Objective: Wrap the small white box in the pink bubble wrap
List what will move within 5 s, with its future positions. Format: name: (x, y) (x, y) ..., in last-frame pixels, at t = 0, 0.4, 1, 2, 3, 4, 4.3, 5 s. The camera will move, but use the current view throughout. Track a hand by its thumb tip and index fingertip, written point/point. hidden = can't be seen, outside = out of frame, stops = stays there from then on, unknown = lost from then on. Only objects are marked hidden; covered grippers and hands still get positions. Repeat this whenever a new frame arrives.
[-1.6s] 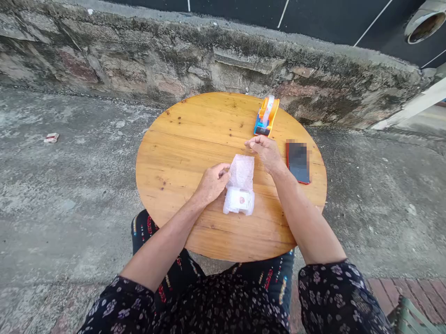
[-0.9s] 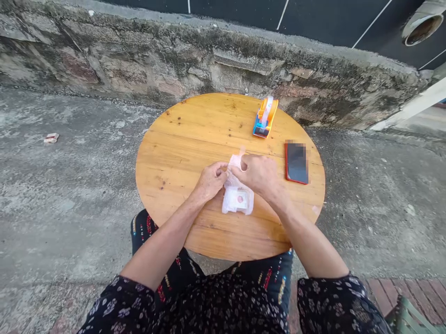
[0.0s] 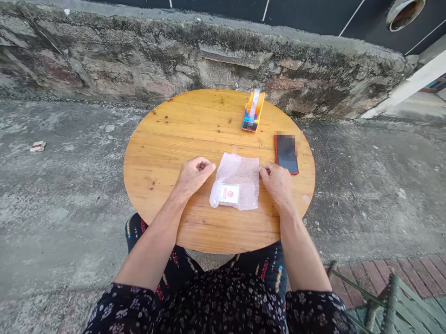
pink bubble wrap sheet: (236, 182) (236, 182) (232, 177) (227, 177) (226, 193) hidden hidden (227, 188)
small white box with red logo: (229, 195) (229, 195) (229, 195) (229, 195) (229, 195) (287, 187) stops
left hand: (215, 166)/(211, 171) (225, 179)/(211, 182) (210, 172)/(208, 159) (208, 170)/(210, 167) (208, 172)/(209, 171) unknown
right hand: (261, 168)/(262, 176) (250, 171)/(260, 182) (260, 164)/(261, 164) (235, 193)/(236, 194) (210, 259)/(199, 252) (285, 194)/(291, 177) (282, 208)/(280, 195) (239, 206)/(236, 193)

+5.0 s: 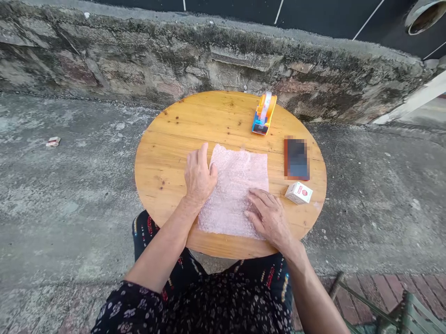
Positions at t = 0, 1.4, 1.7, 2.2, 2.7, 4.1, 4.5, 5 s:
left hand: (213, 166)/(211, 146) (236, 186)/(235, 165) (233, 185)/(232, 166) (226, 191)/(229, 175) (216, 216)/(221, 200) (226, 212)/(232, 198) (204, 196)/(203, 186) (207, 195)/(207, 187)
right hand: (248, 211)/(245, 197) (250, 202)/(248, 186) (244, 199)/(246, 181) (254, 200)/(255, 184) (251, 206)/(253, 188) (252, 223)/(248, 209) (311, 213)/(321, 199) (294, 202)/(316, 183)

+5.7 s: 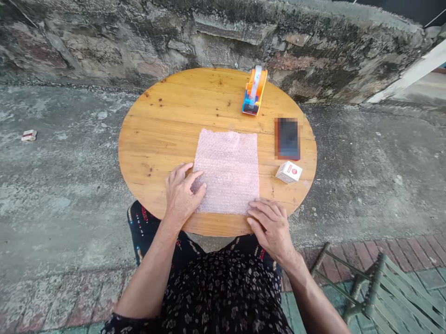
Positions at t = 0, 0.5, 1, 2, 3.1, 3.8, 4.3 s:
small white box with red logo: (289, 173) (289, 173) (285, 170) (228, 168) stops
right hand: (250, 217)/(247, 212) (291, 189)/(313, 170) (281, 177)/(292, 160) (231, 177)/(229, 159) (229, 178)/(229, 160) (242, 216)/(239, 212) (238, 215)/(237, 213)

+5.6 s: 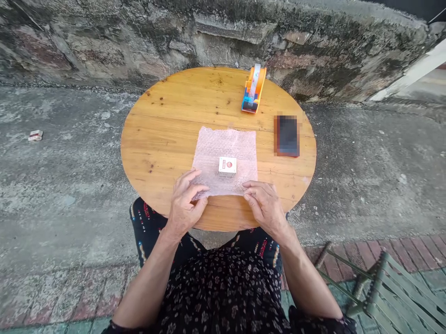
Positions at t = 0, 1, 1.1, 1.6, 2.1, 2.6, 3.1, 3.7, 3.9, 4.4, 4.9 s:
pink bubble wrap sheet: (225, 165) (225, 164) (226, 165) (225, 171) (225, 170) (225, 173) (224, 178) (224, 177) (224, 173) (226, 168) (226, 165)
small white box with red logo: (227, 166) (227, 166) (227, 166) (227, 166) (227, 166) (227, 166) (226, 179) stops
left hand: (204, 193)/(209, 191) (203, 192)/(207, 189) (203, 192)/(207, 191) (203, 196)/(204, 199) (205, 186)/(205, 182) (205, 200)/(209, 197) (205, 204)/(210, 203) (205, 204)/(210, 203) (205, 199)/(207, 198) (208, 184)/(208, 181) (203, 176)/(197, 166)
right hand: (247, 194)/(244, 197) (253, 194)/(252, 195) (253, 195)/(252, 196) (254, 200)/(253, 201) unknown

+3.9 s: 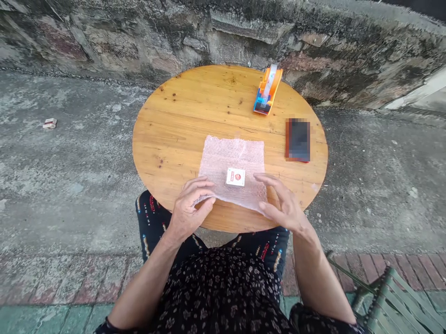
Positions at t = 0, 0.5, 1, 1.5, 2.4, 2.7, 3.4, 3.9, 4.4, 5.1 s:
pink bubble wrap sheet: (233, 173) (237, 169) (236, 166) (238, 164) (242, 170) (243, 170) (239, 171) stops
small white box with red logo: (236, 177) (236, 177) (236, 177) (236, 177) (238, 186) stops
left hand: (213, 198)/(215, 197) (216, 183)/(216, 180) (212, 176)/(207, 165) (234, 178)/(237, 158) (238, 181)/(241, 179) (235, 179)/(241, 173) (239, 198)/(248, 192) (239, 197)/(248, 191) (218, 186)/(222, 177) (204, 182)/(202, 179)
right hand: (257, 203)/(256, 177) (259, 188)/(258, 178) (257, 174)/(258, 166) (257, 172)/(257, 164) (244, 184)/(242, 166) (245, 180)/(241, 167) (255, 177)/(247, 168) (248, 196)/(236, 182) (243, 196)/(237, 184) (243, 194)/(236, 185)

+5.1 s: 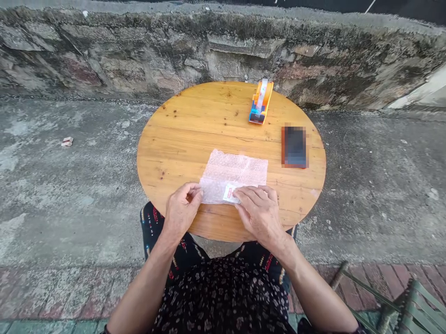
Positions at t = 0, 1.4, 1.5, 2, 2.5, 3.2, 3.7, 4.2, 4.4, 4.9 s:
left hand: (202, 192)/(201, 189) (213, 191)/(209, 197) (214, 190)/(209, 196) (219, 197)/(215, 199) (220, 191)/(218, 194) (228, 186)/(223, 191) (230, 188)/(227, 193) (226, 191)/(222, 193) (220, 197)/(216, 193) (220, 195)/(220, 197)

